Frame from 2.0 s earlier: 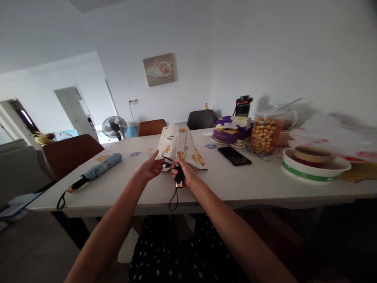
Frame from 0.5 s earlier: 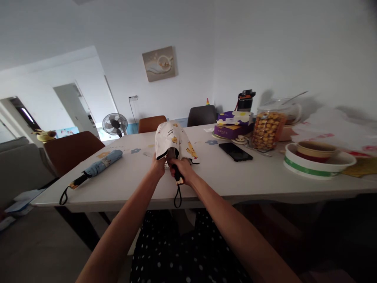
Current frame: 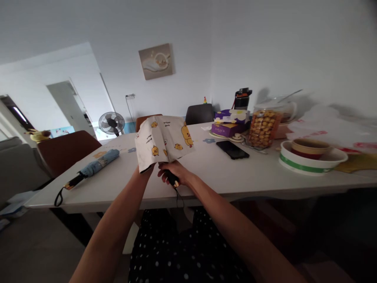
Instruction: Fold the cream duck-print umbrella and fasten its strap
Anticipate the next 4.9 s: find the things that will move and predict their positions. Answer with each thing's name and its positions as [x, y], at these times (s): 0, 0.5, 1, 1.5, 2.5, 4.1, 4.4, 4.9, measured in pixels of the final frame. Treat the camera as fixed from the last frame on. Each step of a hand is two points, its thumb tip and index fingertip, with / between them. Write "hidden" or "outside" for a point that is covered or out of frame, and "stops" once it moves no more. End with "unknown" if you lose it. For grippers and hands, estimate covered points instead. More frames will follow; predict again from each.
cream duck-print umbrella: [164, 145] [164, 144] [173, 147] [169, 149] [173, 150] [177, 149] [173, 139] [174, 140]
right hand: [159, 167]/[161, 167] [161, 165]/[166, 166] [165, 166]/[170, 166] [169, 151]/[170, 159] [168, 162]/[171, 164] [164, 164]/[168, 165] [167, 155]/[170, 154] [177, 142]/[177, 152]

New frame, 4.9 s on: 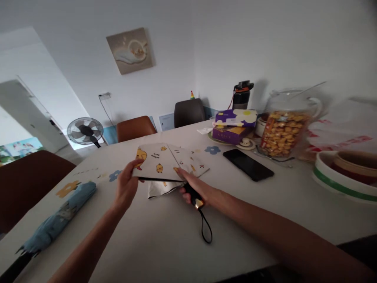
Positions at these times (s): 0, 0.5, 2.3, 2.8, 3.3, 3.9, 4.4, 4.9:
cream duck-print umbrella: [172, 167] [174, 163] [175, 160] [173, 159] [181, 164] [183, 160] stops
left hand: [137, 178]/[143, 161] [154, 166]/[151, 147] unknown
right hand: [177, 169]/[179, 182] [181, 169]/[186, 186] [179, 177]/[184, 180] [176, 183]/[185, 188] [178, 179]/[183, 182] [186, 163]/[189, 175] [185, 164]/[190, 176] [184, 167]/[188, 177]

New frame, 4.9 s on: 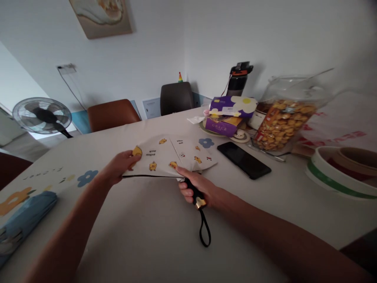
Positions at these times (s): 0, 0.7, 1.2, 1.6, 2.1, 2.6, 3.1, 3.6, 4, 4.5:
cream duck-print umbrella: [174, 159] [172, 166] [162, 169] [164, 177] [169, 167] [170, 168] [172, 163] [166, 165] [161, 169] [156, 170]
right hand: [175, 168]/[181, 180] [170, 193]/[178, 200] [163, 205]/[174, 211] [162, 206]/[168, 209] [155, 195]/[158, 196] [161, 191]/[164, 194] [161, 190]/[166, 192] [165, 169]/[171, 190] [160, 192]/[168, 198] [160, 191]/[168, 197]

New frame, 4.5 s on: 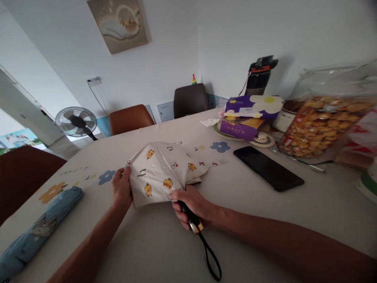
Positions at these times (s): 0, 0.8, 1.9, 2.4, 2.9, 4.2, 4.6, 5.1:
cream duck-print umbrella: [167, 175] [169, 173] [181, 172] [178, 178] [175, 174] [163, 172] [157, 180] [161, 175]
left hand: [132, 166]/[131, 170] [163, 175]/[159, 173] [170, 142]/[171, 136] [199, 157]/[203, 162] [150, 157]/[154, 148] [126, 163]/[124, 158] [122, 159]/[124, 166] [142, 168]/[141, 170]
right hand: [170, 196]/[178, 203] [168, 205]/[176, 212] [168, 193]/[172, 200] [169, 193]/[172, 197] [167, 197]/[171, 201] [167, 201]/[177, 208] stops

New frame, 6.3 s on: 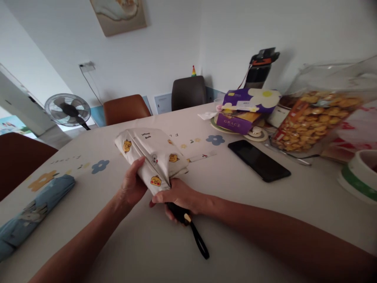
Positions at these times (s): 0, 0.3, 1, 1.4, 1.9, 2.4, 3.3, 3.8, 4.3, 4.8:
cream duck-print umbrella: [152, 164] [166, 159] [172, 155] [176, 158] [178, 162] [177, 158] [172, 157] [174, 157] [175, 158] [169, 154]
left hand: [145, 157]/[154, 156] [159, 146]/[161, 147] [169, 150]/[177, 152] [161, 142]/[152, 134] [203, 150]/[211, 154] [162, 126]/[169, 130] [128, 171]/[129, 174] [164, 160]/[168, 149] [166, 147]/[166, 142] [153, 140]/[172, 143]
right hand: [154, 200]/[154, 204] [159, 183]/[164, 190] [161, 177]/[163, 185] [165, 178]/[168, 183] [166, 178]/[169, 184] [165, 178]/[168, 184] [168, 173]/[173, 183] [167, 182]/[170, 188] [166, 187]/[169, 191] [157, 190]/[162, 198]

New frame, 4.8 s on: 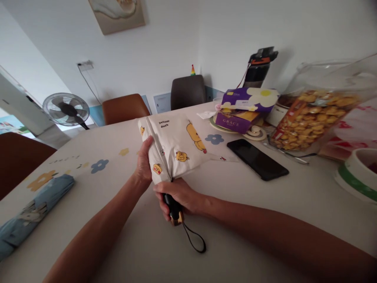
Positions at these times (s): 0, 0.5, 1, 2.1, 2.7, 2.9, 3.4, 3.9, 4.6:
cream duck-print umbrella: [168, 153] [166, 154] [181, 146] [175, 156] [177, 161] [178, 158] [171, 155] [169, 154] [164, 157]
left hand: [152, 139]/[171, 142] [149, 136]/[169, 139] [171, 151]/[172, 153] unknown
right hand: [156, 189]/[161, 197] [156, 189]/[164, 196] [169, 169]/[174, 178] [161, 177]/[168, 183] [163, 175]/[169, 183] [163, 176]/[169, 183] [162, 176]/[168, 179] [172, 158]/[174, 178] [165, 185]/[171, 189]

